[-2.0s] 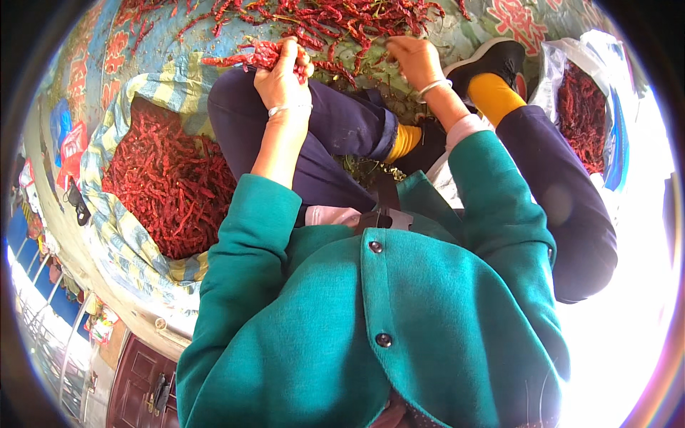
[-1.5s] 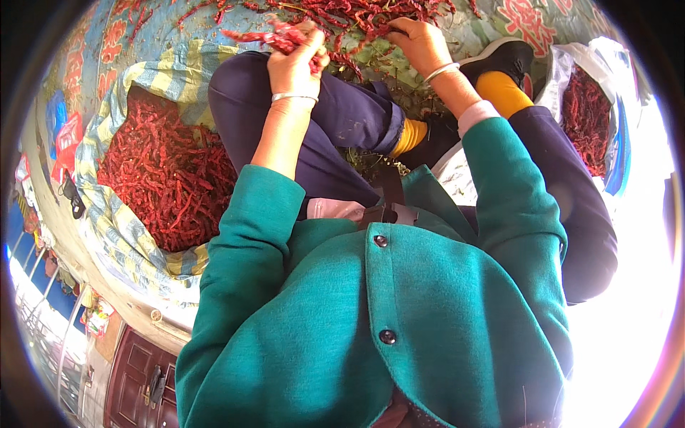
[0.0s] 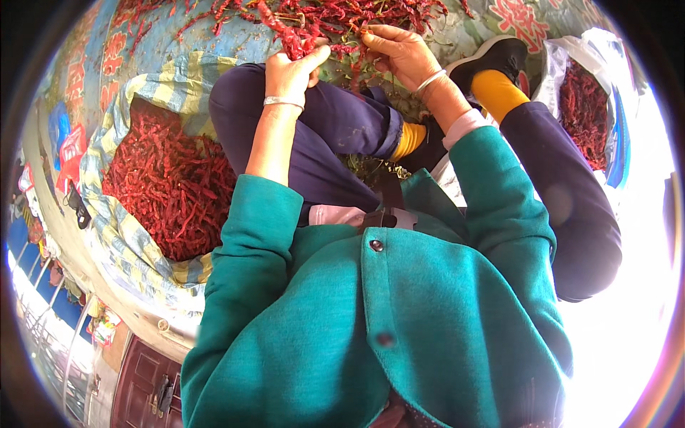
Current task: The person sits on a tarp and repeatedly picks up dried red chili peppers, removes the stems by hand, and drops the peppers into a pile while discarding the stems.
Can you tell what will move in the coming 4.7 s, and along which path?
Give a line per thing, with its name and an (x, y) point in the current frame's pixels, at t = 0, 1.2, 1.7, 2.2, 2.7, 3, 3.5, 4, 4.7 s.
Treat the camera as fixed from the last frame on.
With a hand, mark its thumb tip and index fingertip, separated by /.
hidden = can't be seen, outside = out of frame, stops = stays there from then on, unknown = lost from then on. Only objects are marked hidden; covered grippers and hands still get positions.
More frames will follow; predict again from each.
bunch of dried red chili peppers: (294, 41) (282, 48) (262, 53) (253, 60) (250, 54) (289, 42) (260, 52) (246, 50) (279, 35)
dried red chili pepper: hidden hidden hidden hidden (316, 18) (293, 20) (309, 46) hidden hidden
left hand: (328, 50)/(325, 51) (310, 42)/(307, 38) (281, 34)/(286, 31) (288, 41)/(282, 37) (278, 34)/(274, 39) (312, 38)/(305, 36) (284, 35)/(282, 33) (269, 34)/(265, 34) (314, 33)/(304, 26)
right hand: (367, 37)/(360, 32) (331, 69)/(332, 63) (323, 81)/(322, 86) (353, 60)/(350, 64) (331, 18)/(335, 10) (322, 38)/(316, 25) (328, 56)/(327, 61) (330, 18)/(319, 9) (320, 19)/(310, 9)

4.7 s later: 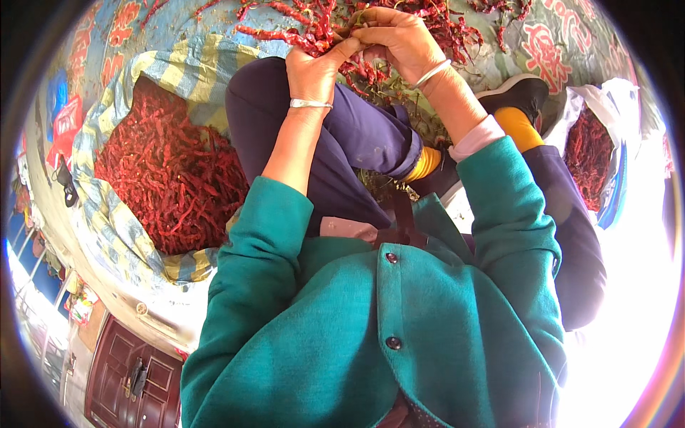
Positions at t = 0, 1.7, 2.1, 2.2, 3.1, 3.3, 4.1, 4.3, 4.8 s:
bunch of dried red chili peppers: (316, 36) (304, 37) (313, 36) (303, 36) (269, 41) (263, 40) (263, 43) (258, 37) (275, 38)
dried red chili pepper: hidden hidden hidden hidden hidden hidden (379, 42) (335, 42) (335, 40)
left hand: (353, 42)/(344, 31) (336, 35)/(331, 28) (345, 45)/(338, 37) (342, 45)/(334, 38) (301, 31)/(292, 27) (300, 28)/(294, 27) (299, 40)/(290, 34) (288, 31)/(283, 21) (311, 32)/(305, 29)
right hand: (364, 29)/(354, 15) (358, 7)/(356, 8) (344, 30)/(338, 18) (345, 27)/(340, 15) (343, 22)/(340, 17) (347, 12)/(343, 3) outside (345, 29)/(346, 23) (340, 33)/(337, 17)

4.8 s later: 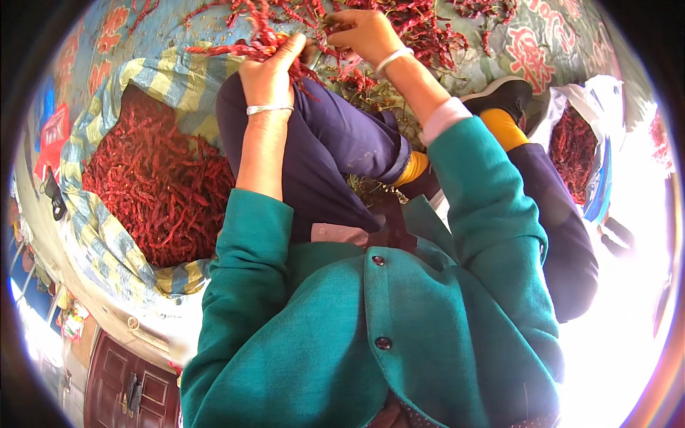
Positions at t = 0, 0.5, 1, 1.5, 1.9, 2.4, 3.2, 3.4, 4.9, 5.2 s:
bunch of dried red chili peppers: (265, 45) (322, 48) (305, 50) (291, 44) (346, 46) (323, 51) (318, 50) (321, 58) (307, 42) (326, 38)
dried red chili pepper: hidden hidden outside (363, 36) (365, 43) hidden hidden hidden hidden hidden
dried red chili pepper: hidden hidden hidden hidden hidden hidden hidden hidden (368, 45) (410, 37)
left hand: (302, 39)/(296, 36) (352, 59)/(344, 48) (340, 49)/(333, 44) (332, 35)/(327, 28) (375, 62)/(369, 52) (361, 56)/(349, 43) (346, 52)/(334, 39) (363, 85)/(348, 52) (338, 29)/(334, 39) (346, 32)/(352, 37)
right hand: (330, 39)/(326, 24) (354, 39)/(352, 45) outside outside (382, 45)/(382, 42) (428, 24)/(423, 11) (382, 78)/(379, 56) (381, 88)/(383, 68) (395, 31)/(386, 22) (432, 26)/(426, 23)

